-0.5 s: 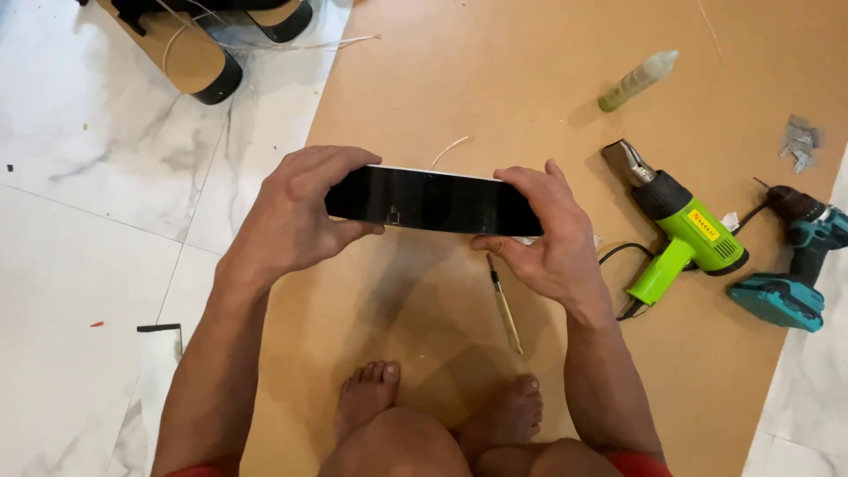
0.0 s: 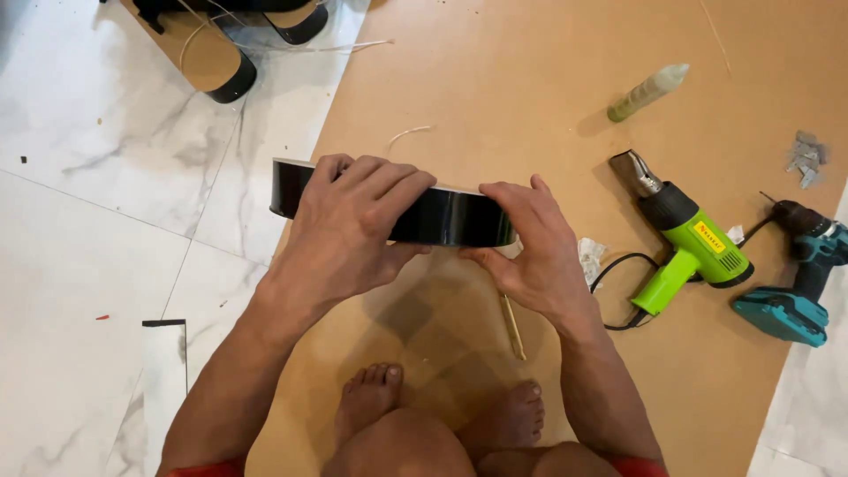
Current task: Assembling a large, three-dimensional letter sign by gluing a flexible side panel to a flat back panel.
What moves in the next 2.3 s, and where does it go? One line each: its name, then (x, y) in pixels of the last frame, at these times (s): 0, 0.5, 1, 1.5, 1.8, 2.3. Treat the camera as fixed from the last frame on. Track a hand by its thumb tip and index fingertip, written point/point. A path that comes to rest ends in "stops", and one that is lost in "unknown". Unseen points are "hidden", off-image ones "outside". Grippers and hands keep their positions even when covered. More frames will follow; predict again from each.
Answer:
black-sided 3D letter sign: (424, 212) (442, 218) (455, 219) (458, 218) (440, 221) (442, 199)
left hand: (424, 252)/(431, 185) (413, 248)/(416, 178) (433, 246)/(423, 182) (433, 244)/(428, 184) (448, 241)/(452, 197) (461, 224)/(474, 160)
right hand: (462, 253)/(483, 187) (465, 260)/(495, 192) (485, 260)/(519, 192) (499, 254)/(530, 193) (497, 250)/(516, 200) (493, 235)/(527, 185)

